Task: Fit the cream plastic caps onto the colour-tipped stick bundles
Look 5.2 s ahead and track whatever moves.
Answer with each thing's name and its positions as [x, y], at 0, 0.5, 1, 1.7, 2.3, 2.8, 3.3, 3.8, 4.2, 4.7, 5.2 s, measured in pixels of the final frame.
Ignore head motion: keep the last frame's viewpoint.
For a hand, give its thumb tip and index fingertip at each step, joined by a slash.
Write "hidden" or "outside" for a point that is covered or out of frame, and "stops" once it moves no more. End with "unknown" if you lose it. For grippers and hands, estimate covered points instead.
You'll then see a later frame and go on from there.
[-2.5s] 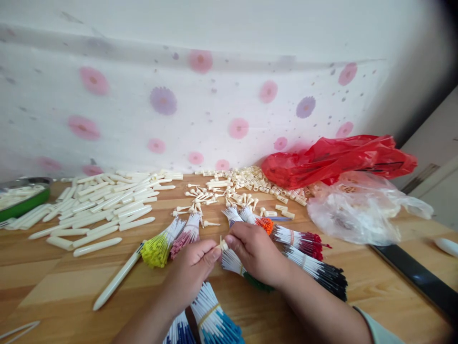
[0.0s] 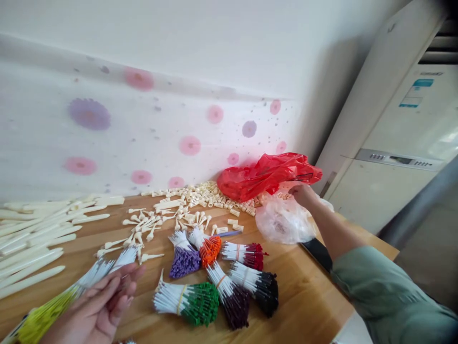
cream stemmed plastic cap: hidden hidden hidden [113, 305] [127, 300] [128, 291] [136, 292] [134, 289] [141, 295] [137, 289] [137, 290]
small cream plastic cap: hidden hidden hidden [142, 318] [140, 305] [138, 295] [144, 298] [144, 293] [150, 300] [147, 295] [146, 294]

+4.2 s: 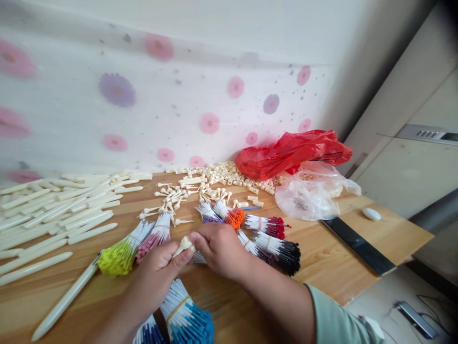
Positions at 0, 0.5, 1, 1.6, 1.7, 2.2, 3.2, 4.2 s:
cream stemmed plastic cap: [184, 245] [180, 240] [180, 241] [182, 243] [184, 244] [161, 236] [190, 250] [188, 250]
left hand: [193, 248]/[185, 265] [190, 244]/[185, 262] [191, 244]/[183, 264] [191, 245]/[184, 265] [191, 246]/[183, 265] [165, 234]/[164, 241] [195, 252]/[192, 271] [195, 255]/[184, 277]
right hand: [191, 238]/[202, 249] [192, 240]/[197, 246] [192, 241]/[199, 249] [194, 239]/[200, 249] [192, 239]/[201, 250] [176, 257]/[168, 253] [200, 240]/[204, 240] [193, 245]/[196, 250]

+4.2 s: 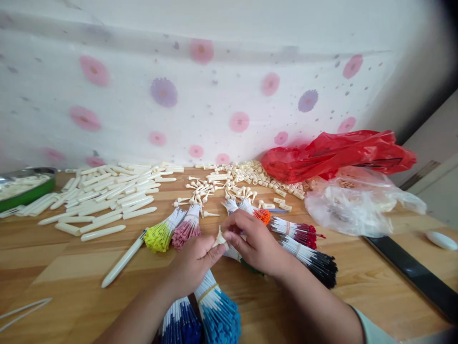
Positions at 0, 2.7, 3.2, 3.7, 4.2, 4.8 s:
clear plastic bag: [355, 202] hidden [360, 190] stops
cream stemmed plastic cap: [219, 240] hidden [211, 230] [221, 245] [219, 241] hidden
small cream plastic cap: [225, 245] hidden [219, 234] hidden hidden hidden

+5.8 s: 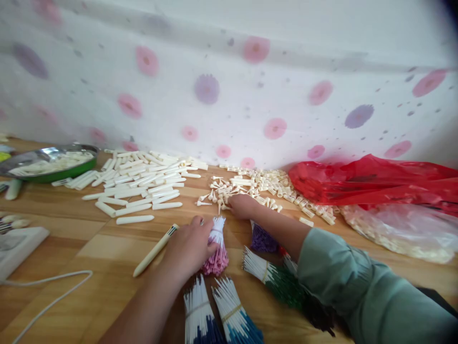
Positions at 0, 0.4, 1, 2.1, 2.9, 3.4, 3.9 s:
yellow-tipped stick bundle: hidden hidden [199, 245] [201, 241] [201, 241] [208, 240] [202, 237]
pink-tipped stick bundle: [216, 247] [216, 247] [220, 234] [225, 237] [225, 237] [227, 233] [219, 233]
purple-tipped stick bundle: [263, 238] [263, 238] [247, 237] stops
orange-tipped stick bundle: [285, 235] [285, 235] [285, 235] [285, 235] [285, 235] [283, 231] [262, 233]
red-tipped stick bundle: [324, 261] [324, 261] [324, 261] [324, 261] [338, 281] [340, 304] [340, 304]
green-tipped stick bundle: [273, 276] [273, 276] [273, 276] [273, 276] [264, 343] [260, 329] [260, 329]
light-blue-tipped stick bundle: [234, 313] [234, 313] [234, 313] [226, 318] [224, 321] stops
left hand: [213, 243]/[211, 229] [217, 239]/[216, 219] [219, 221]/[212, 210] outside/[248, 312] outside/[291, 324] [229, 258]/[234, 246] [212, 232]/[211, 216]
right hand: [229, 210]/[231, 207] [258, 209]/[254, 206] [252, 237]/[250, 226] [306, 321]/[293, 284] [328, 280]/[323, 261] [289, 238]/[288, 228] [254, 222]/[257, 215]

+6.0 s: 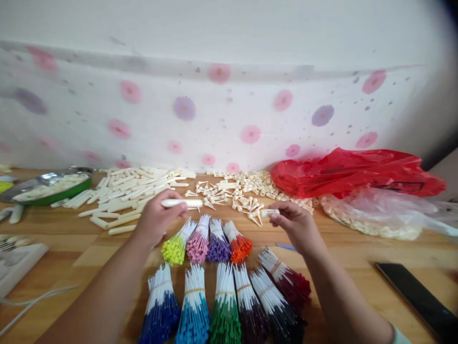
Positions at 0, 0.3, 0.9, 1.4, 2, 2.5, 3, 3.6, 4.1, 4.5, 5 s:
cream pen barrel: hidden [219, 235] [227, 267] [238, 278] [224, 265] [218, 245] [236, 273] [244, 272] [241, 261] [238, 267] [239, 262]
cream slotted pen top: [269, 212] [248, 230] [255, 267] [262, 278] [245, 261] [235, 238] [244, 249] [261, 270] hidden hidden hidden
right hand: [268, 215]/[268, 211] [247, 236]/[247, 228] [258, 248]/[244, 238] [265, 243]/[246, 221] [241, 227]/[227, 212] [235, 248]/[227, 231] [241, 260]/[217, 228] [253, 247]/[226, 221] [247, 252]/[254, 252] [245, 265]/[253, 264] [238, 267]/[242, 259]

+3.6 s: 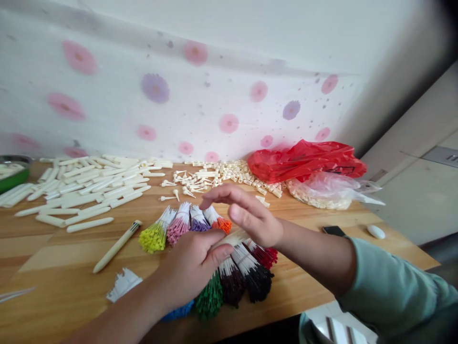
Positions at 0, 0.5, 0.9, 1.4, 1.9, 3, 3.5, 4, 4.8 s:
cream pen barrel: [225, 242] [222, 236] [219, 242] [220, 239] [209, 216] hidden hidden hidden hidden
left hand: [228, 240]/[218, 258] [228, 241]/[219, 254] [226, 247]/[219, 255] [217, 242]/[212, 240] [207, 217]/[203, 217] [140, 182]/[138, 178] [125, 204]/[126, 199] [120, 210]/[120, 202] [123, 203]/[120, 204]
right hand: [234, 213]/[209, 197] [228, 229]/[233, 228] [225, 240]/[232, 238] [219, 244]/[223, 237] [209, 217]/[210, 212] [191, 165]/[190, 161] [203, 169]/[202, 166] [200, 170]/[198, 166] [216, 166]/[218, 163]

